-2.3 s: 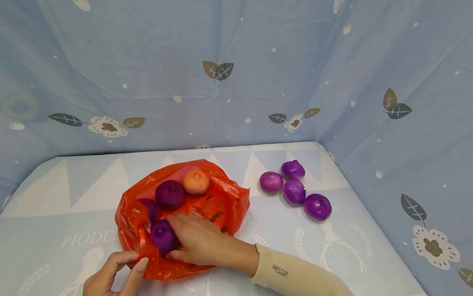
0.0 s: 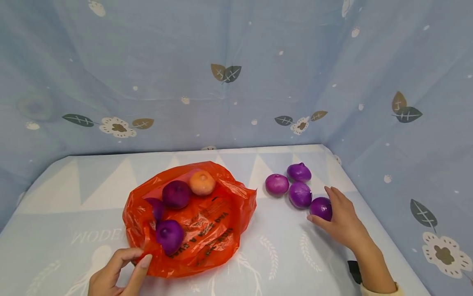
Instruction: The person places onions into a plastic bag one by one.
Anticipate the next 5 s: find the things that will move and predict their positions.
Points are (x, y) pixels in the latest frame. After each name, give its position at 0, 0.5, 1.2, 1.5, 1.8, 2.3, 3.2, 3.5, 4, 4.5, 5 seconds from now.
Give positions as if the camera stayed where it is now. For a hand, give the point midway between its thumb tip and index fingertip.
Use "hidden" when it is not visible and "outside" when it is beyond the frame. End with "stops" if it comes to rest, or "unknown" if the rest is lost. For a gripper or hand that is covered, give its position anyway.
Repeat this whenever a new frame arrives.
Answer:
purple onion: (321, 210) (323, 210) (323, 209) (323, 209) (322, 210) (322, 211) (316, 215) (307, 216) (290, 222) (268, 236) (249, 242)
right hand: (314, 204) (320, 206) (319, 209) (319, 210) (319, 210) (320, 211) (311, 216) (304, 217) (286, 224) (265, 239) (245, 247)

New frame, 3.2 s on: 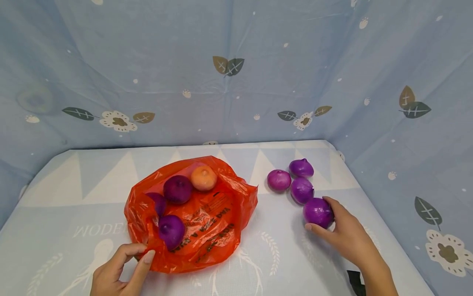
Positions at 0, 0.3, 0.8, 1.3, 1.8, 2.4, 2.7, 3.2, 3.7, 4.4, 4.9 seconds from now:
purple onion: (319, 213) (311, 214) (294, 220) (271, 234) (251, 241) (232, 242) (224, 239) (206, 226) (203, 217) (197, 216) (194, 213)
right hand: (313, 213) (306, 214) (288, 221) (266, 236) (246, 243) (228, 243) (222, 239) (204, 227) (202, 219) (194, 219) (192, 216)

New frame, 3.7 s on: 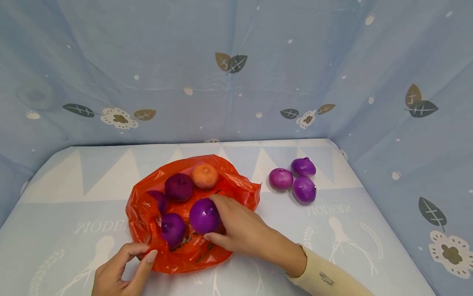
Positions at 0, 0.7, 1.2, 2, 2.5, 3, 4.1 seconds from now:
purple onion: (205, 216) (198, 215) (196, 212) stops
right hand: (203, 218) (195, 217) (193, 214) (189, 211) (191, 210) (202, 218) (276, 198)

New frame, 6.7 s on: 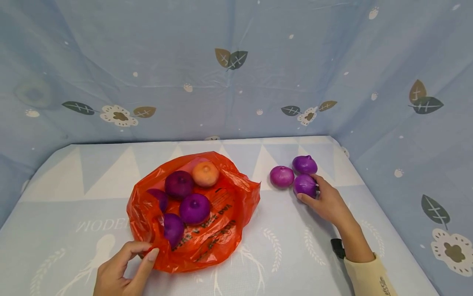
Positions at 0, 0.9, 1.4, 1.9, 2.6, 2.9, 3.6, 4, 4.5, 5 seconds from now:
purple onion: (305, 187) (304, 192) (297, 195) (287, 207) (267, 229) (253, 241) (213, 224) (202, 212) (214, 193) (215, 190)
right hand: (303, 185) (302, 191) (294, 195) (284, 208) (262, 230) (248, 241) (208, 225) (199, 214) (212, 196) (216, 196)

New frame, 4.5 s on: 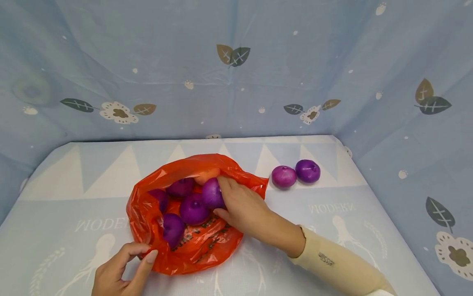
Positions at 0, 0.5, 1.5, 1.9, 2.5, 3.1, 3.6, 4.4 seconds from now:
right hand: (213, 197) (217, 196) (217, 194) (216, 194) (224, 212) (266, 201) (292, 182) (305, 173)

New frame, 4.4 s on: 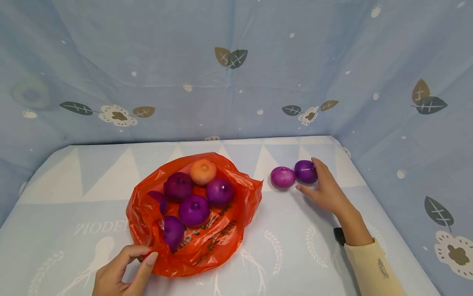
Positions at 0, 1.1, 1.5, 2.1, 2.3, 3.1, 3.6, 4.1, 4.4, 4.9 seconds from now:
purple onion: (305, 172) (305, 172) (306, 173) (312, 180) (313, 187) (300, 208) (286, 215) (270, 218) (254, 219) (213, 229)
right hand: (303, 173) (305, 173) (304, 174) (311, 181) (311, 189) (297, 209) (286, 217) (271, 220) (254, 220) (216, 230)

